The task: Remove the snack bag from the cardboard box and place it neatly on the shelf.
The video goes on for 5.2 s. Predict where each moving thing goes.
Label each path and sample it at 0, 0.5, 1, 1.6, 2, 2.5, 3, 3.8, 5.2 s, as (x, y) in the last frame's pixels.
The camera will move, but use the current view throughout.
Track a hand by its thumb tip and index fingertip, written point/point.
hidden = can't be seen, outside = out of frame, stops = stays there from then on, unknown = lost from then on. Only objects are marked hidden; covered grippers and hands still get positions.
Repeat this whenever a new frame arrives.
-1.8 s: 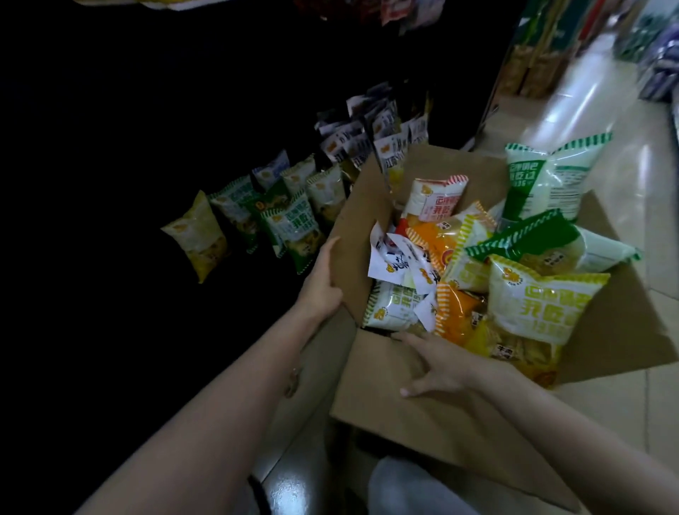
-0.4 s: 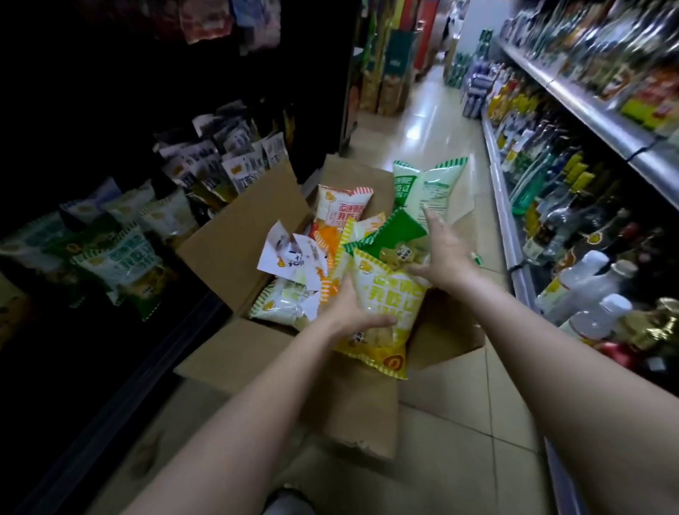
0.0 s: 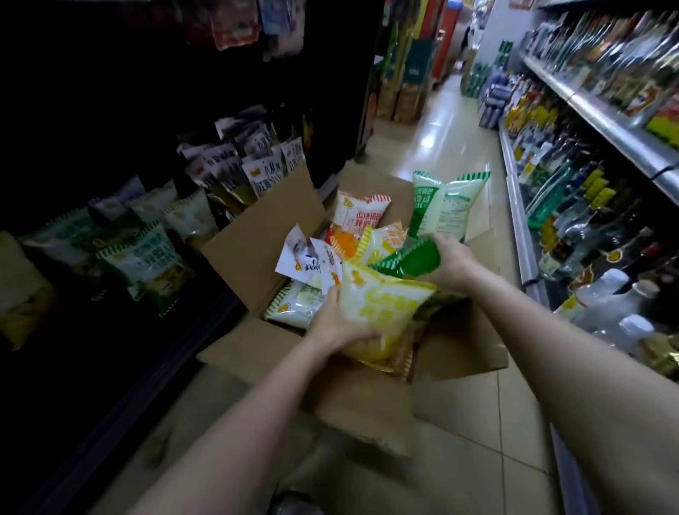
yellow and white snack bag: (380, 313) (30, 275) outside (49, 280) stops
green and white snack bag: (416, 263) (132, 195) (101, 327) (104, 305) stops
yellow and white snack bag: (377, 246) (377, 246) (377, 246) (377, 246) (377, 246) (377, 246) (385, 274) (296, 230) outside
green and white snack bag: (446, 207) (446, 207) (446, 207) (446, 207) (446, 207) (446, 207) (446, 207) (446, 207) (37, 390)
left hand: (384, 333)/(351, 294) (66, 285)/(39, 277) (34, 329)/outside (28, 314)/outside (13, 327)/outside (155, 299)/(138, 273) (282, 302)/(271, 269) (302, 283)/(265, 238) outside
right hand: (406, 281)/(421, 234) (111, 189)/(157, 162) (79, 321)/(117, 292) (97, 298)/(129, 264) (102, 319)/(138, 277) (233, 276)/(252, 234) (357, 259)/(374, 238) (343, 182)/(347, 190) (25, 354)/(9, 326)

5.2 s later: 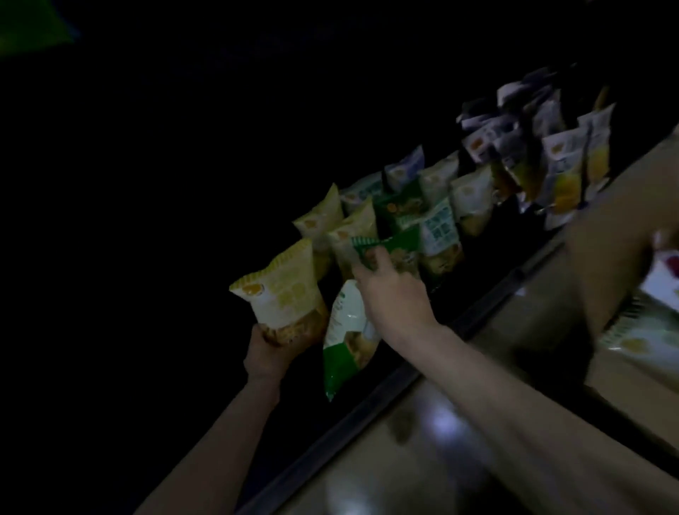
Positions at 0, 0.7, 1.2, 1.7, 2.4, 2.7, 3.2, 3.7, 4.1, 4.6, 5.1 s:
green and white snack bag: (393, 252) (393, 252) (393, 252) (398, 270) (399, 260) stops
yellow and white snack bag: (284, 297) (273, 256) (281, 250) (280, 241) stops
green and white snack bag: (352, 334) (306, 299) (323, 263) (317, 270) (305, 268) stops
orange snack bag: hidden hidden hidden hidden outside outside (352, 323) (349, 307) (349, 305) (371, 309) (371, 309)
left hand: (311, 332)/(276, 319) (268, 299)/(278, 296) (271, 275)/(291, 274) (319, 257)/(320, 257) outside/(656, 310) outside (375, 363)/(335, 329) (346, 309)/(324, 315) (401, 268)/(380, 251) (631, 284)/(603, 238) (666, 265)/(636, 203)
right hand: (368, 304)/(360, 273) (309, 324)/(337, 284) (311, 291)/(352, 272) (410, 280)/(427, 249) outside outside (389, 300)/(391, 281) (407, 322)/(418, 308) (546, 303)/(545, 279) outside outside

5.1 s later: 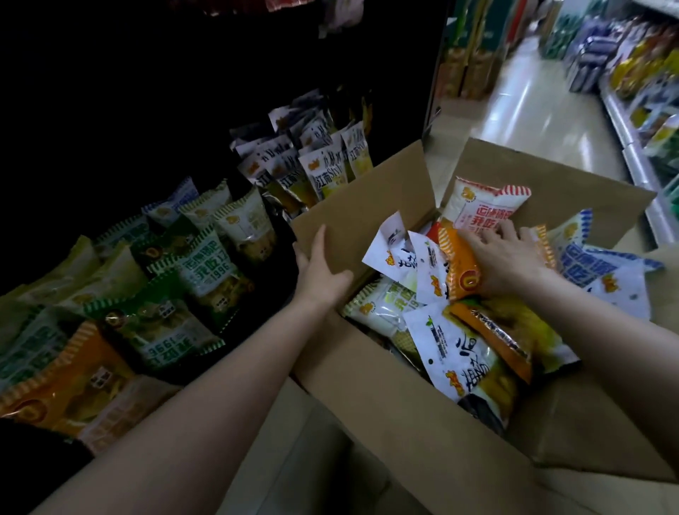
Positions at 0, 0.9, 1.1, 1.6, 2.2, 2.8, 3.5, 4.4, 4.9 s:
orange snack bag: (85, 398) (59, 406) (69, 402) (71, 395) (69, 393) (76, 393) stops
orange snack bag: (490, 258) (195, 338) (195, 358) (200, 338) (196, 342) (211, 326) (209, 333) (204, 336) (194, 337)
pale green and white snack bag: (246, 226) (246, 226) (246, 226) (246, 226) (246, 226) (246, 226) (281, 251) (238, 291) (247, 279)
left hand: (345, 270)/(318, 221) (104, 422)/(53, 379) (91, 415)/(58, 371) (116, 407)/(73, 370) (104, 409)/(87, 363) (132, 292)/(122, 259) (198, 322)/(199, 266) (192, 325)/(188, 284) (186, 317)/(170, 268)
right hand: (464, 286)/(459, 218) (113, 353)/(194, 291) (121, 390)/(189, 324) (172, 379)/(196, 316) (141, 366)/(189, 292) (170, 344)/(212, 269) (279, 263)/(282, 255) (210, 258)/(231, 224) (232, 227)/(255, 215)

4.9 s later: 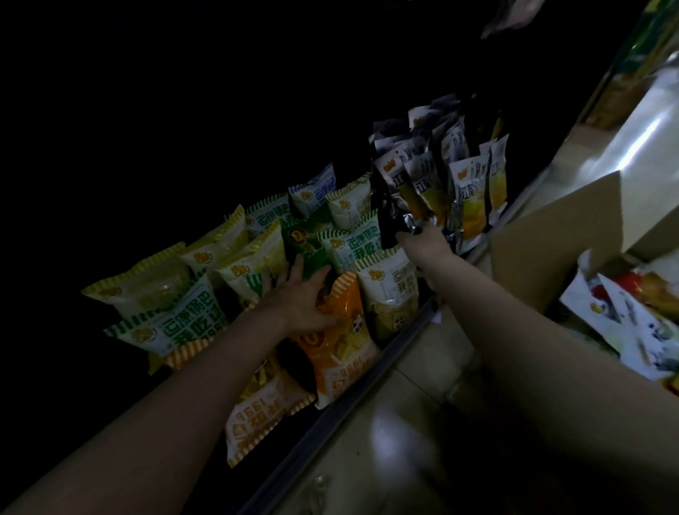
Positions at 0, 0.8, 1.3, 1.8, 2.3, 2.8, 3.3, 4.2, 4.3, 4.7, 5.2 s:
red and white snack bag: hidden outside outside (559, 412) (246, 423) (268, 415) (267, 403) (259, 423) (261, 425) (271, 482) (286, 453)
left hand: (341, 317)/(327, 259) (588, 299)/(591, 254) (571, 304)/(564, 245) (499, 440)/(435, 279) (270, 466)/(224, 410) (263, 444)/(223, 391) (272, 438)/(230, 390) (241, 416)/(233, 387) (241, 423)/(233, 387) (285, 396)/(283, 361) (594, 412)/(591, 365)
right hand: (398, 230)/(416, 220) outside outside (584, 276)/(509, 253) (316, 414)/(313, 358) (261, 453)/(298, 364) (269, 441)/(301, 360) (269, 431)/(271, 356) (281, 442)/(281, 364) (485, 435)/(478, 348) outside

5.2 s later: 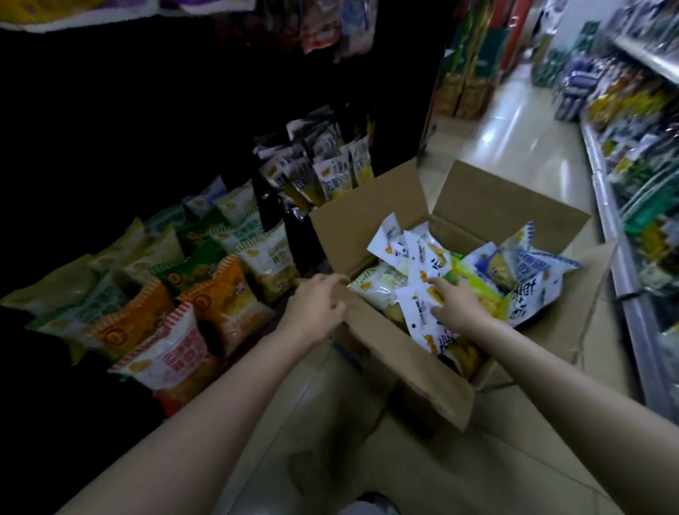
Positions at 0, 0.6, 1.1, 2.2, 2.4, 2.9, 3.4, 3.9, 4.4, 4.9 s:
white, green and orange snack pouch: (433, 322) (433, 322) hidden (369, 320) (341, 318) (310, 306) (334, 360) (379, 357) (377, 347) (305, 322)
white, green and orange snack pouch: (474, 285) (469, 286) (454, 288) (360, 279) (367, 291) (381, 299) (333, 326) (385, 312) (366, 305) (297, 266)
white and green snack pouch: (428, 258) (428, 258) (428, 258) (428, 258) (428, 258) (428, 258) (428, 258) (433, 251) (415, 238) (360, 184)
left hand: (342, 294)/(349, 271) (329, 308)/(335, 285) (318, 321)/(328, 291) (338, 316)/(332, 322) (311, 311)/(313, 304) (296, 323)/(287, 298) (283, 283)/(297, 304) (328, 290)/(323, 271) (314, 287)/(311, 277) (244, 252)/(236, 223)
right hand: (434, 305)/(429, 275) (481, 270)/(469, 268) (413, 312)/(397, 300) (406, 300)/(397, 300) (436, 323)/(426, 331) (366, 316)/(376, 310) (310, 334)/(321, 334) (424, 287)/(423, 263) (362, 257)/(384, 229) (390, 147)/(393, 150)

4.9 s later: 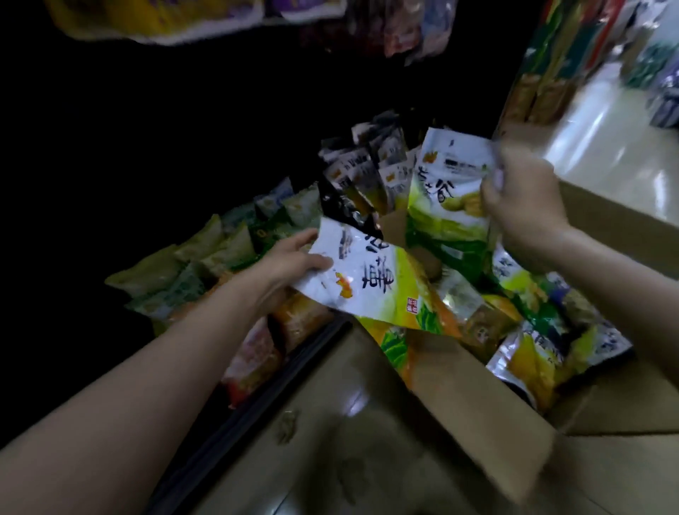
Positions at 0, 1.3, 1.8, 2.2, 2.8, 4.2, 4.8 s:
white, green and orange snack pouch: (382, 334) (20, 338) (56, 322) (62, 309) (61, 299) (67, 292) (56, 288)
white, green and orange snack pouch: (377, 278) (76, 351) (103, 315) (108, 307) (104, 305) (98, 315) (70, 304)
white and green snack pouch: (451, 202) (75, 373) (110, 370) (108, 369) (111, 365) (145, 372) (88, 360)
left hand: (334, 262)/(325, 233) (38, 372)/outside (87, 361)/(55, 349) (86, 367)/(34, 363) (61, 322)/(10, 305) (59, 313)/(56, 306) (45, 309)/(50, 305)
right hand: (493, 167)/(494, 170) (114, 417)/(132, 347) (147, 398)/(158, 334) (149, 399)/(181, 344) (129, 396)/(163, 339) (131, 312)/(132, 305) (98, 311)/(95, 304)

